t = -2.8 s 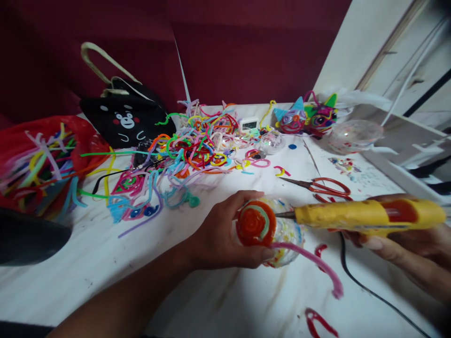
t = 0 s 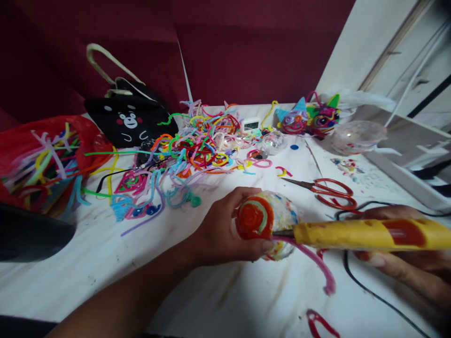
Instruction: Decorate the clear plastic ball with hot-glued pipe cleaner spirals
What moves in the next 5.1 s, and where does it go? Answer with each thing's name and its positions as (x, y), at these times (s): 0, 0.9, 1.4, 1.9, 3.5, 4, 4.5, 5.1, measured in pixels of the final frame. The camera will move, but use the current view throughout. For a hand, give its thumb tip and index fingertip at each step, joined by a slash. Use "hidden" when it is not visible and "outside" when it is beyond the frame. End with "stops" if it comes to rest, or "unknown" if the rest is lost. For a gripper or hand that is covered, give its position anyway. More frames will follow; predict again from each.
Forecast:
clear plastic ball with orange spiral: (266, 224) (267, 226) (266, 226) (267, 229) (241, 197) (250, 207) (253, 213) (259, 223)
yellow hot glue gun: (368, 236) (371, 224) (368, 237) hidden hidden (320, 260) stops
pink pipe cleaner: (309, 253) (312, 250) (310, 250) (314, 253) (274, 201) (280, 220) (271, 216) (272, 219)
left hand: (275, 252)/(262, 199) (275, 255)/(263, 201) (277, 254)/(262, 200) (276, 257)/(263, 201) (251, 211)/(235, 175) (251, 225)/(245, 185) (258, 234)/(250, 187) (257, 249)/(263, 197)
right hand: (365, 254)/(353, 242) (362, 245)/(356, 231) (359, 257)/(351, 241) unknown

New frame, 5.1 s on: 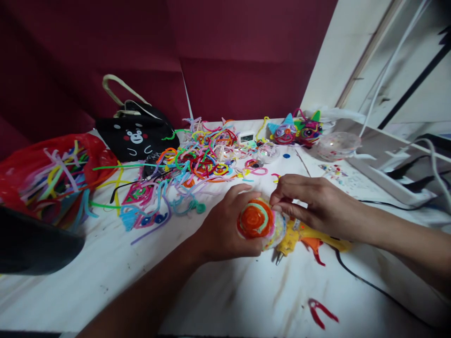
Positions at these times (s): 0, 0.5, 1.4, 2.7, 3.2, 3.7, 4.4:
clear plastic ball with orange spiral: (261, 221) (258, 224) (257, 225) (252, 205) (254, 212) stops
pink pipe cleaner: (272, 214) (275, 207) (268, 201) hidden hidden hidden hidden
left hand: (261, 244)/(263, 198) (261, 249)/(262, 194) (253, 243)/(246, 176) (258, 211)/(245, 188) (262, 220)/(252, 195) (263, 222)/(254, 198) (260, 220)/(255, 199)
right hand: (277, 207)/(274, 211) (275, 218)/(276, 208) (270, 214)/(250, 198) (262, 205)/(264, 197) (266, 218)/(263, 203) (277, 220)/(273, 221) (287, 219)/(275, 218)

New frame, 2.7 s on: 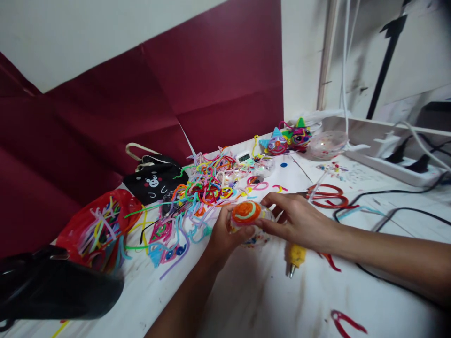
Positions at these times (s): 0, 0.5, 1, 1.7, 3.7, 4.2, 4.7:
clear plastic ball with orange spiral: (251, 222) (255, 228) (257, 229) (256, 230) (248, 215) (257, 223) (259, 224)
yellow hot glue gun: (300, 253) (300, 253) (300, 253) (300, 253) (330, 191) (330, 200) (332, 205)
pink pipe cleaner: hidden hidden hidden hidden (257, 218) (269, 226) (273, 227)
left hand: (254, 226)/(244, 207) (262, 233)/(253, 212) (264, 235)/(255, 214) (261, 234)/(255, 215) (252, 227)/(234, 203) (262, 237)/(245, 209) (265, 240)/(247, 210)
right hand: (257, 220)/(261, 212) (265, 232)/(263, 217) (272, 232)/(272, 233) (278, 229)/(271, 230) (349, 210)/(333, 190) (320, 221)/(324, 213) unknown

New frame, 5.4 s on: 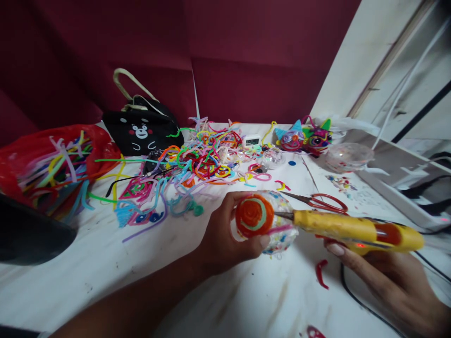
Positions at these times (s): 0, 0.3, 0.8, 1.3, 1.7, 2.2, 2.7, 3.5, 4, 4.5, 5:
yellow hot glue gun: (354, 232) (351, 239) (359, 240) (357, 245) (359, 251) (357, 255) (367, 245) (366, 249) (365, 260) (368, 249) (365, 260)
right hand: (327, 249)/(323, 245) (328, 256)/(322, 247) (336, 251)/(335, 244) (337, 257)/(332, 249) (342, 259)/(332, 244) (341, 259)/(333, 247) (342, 254)/(338, 243) (344, 258)/(338, 241) (347, 266)/(339, 249) (349, 258)/(343, 245) (347, 263)/(338, 248)

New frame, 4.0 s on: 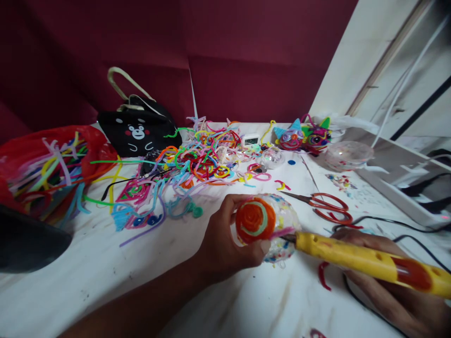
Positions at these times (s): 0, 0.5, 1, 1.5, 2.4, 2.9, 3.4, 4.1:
clear plastic ball with orange spiral: (266, 226) (268, 229) (267, 227) (268, 229) (268, 229) (253, 212) (253, 214) (259, 222)
yellow hot glue gun: (368, 262) (371, 251) (368, 262) (372, 253) (373, 250) (355, 214) (332, 235) (294, 271)
pink pipe cleaner: (282, 233) (284, 238) (282, 233) (284, 236) (285, 238) (266, 215) (269, 220) (279, 234)
left hand: (267, 244)/(253, 205) (269, 248)/(255, 208) (268, 246)/(254, 206) (267, 247)/(255, 207) (267, 248)/(255, 208) (255, 226)/(243, 196) (255, 229)/(242, 193) (261, 241)/(249, 202)
right hand: (350, 268)/(342, 252) (352, 259)/(346, 247) (350, 265)/(341, 250) (350, 261)/(342, 248) (351, 257)/(346, 245) (342, 238)/(346, 243) unknown

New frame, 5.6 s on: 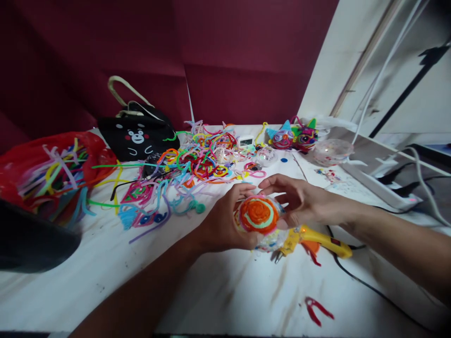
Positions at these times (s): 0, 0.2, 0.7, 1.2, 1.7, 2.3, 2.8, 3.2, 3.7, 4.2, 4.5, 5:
clear plastic ball with orange spiral: (262, 221) (261, 218) (264, 210) (263, 208) (262, 209) (264, 215) (264, 218) (266, 218) stops
left hand: (261, 240)/(255, 192) (257, 238)/(254, 190) (262, 225)/(255, 192) (259, 212)/(254, 193) (258, 216)/(257, 189) (257, 222)/(259, 196) (254, 225)/(258, 200) (254, 225)/(260, 201) (254, 224)/(261, 201) (254, 224)/(261, 201) stops
right hand: (278, 229)/(263, 193) (275, 226)/(265, 187) (263, 205)/(265, 176) (264, 208)/(263, 177) (263, 216)/(265, 183) (262, 224)/(265, 189) (260, 228)/(263, 194) (262, 226)/(265, 196) (262, 231)/(265, 195) (264, 228)/(266, 197) stops

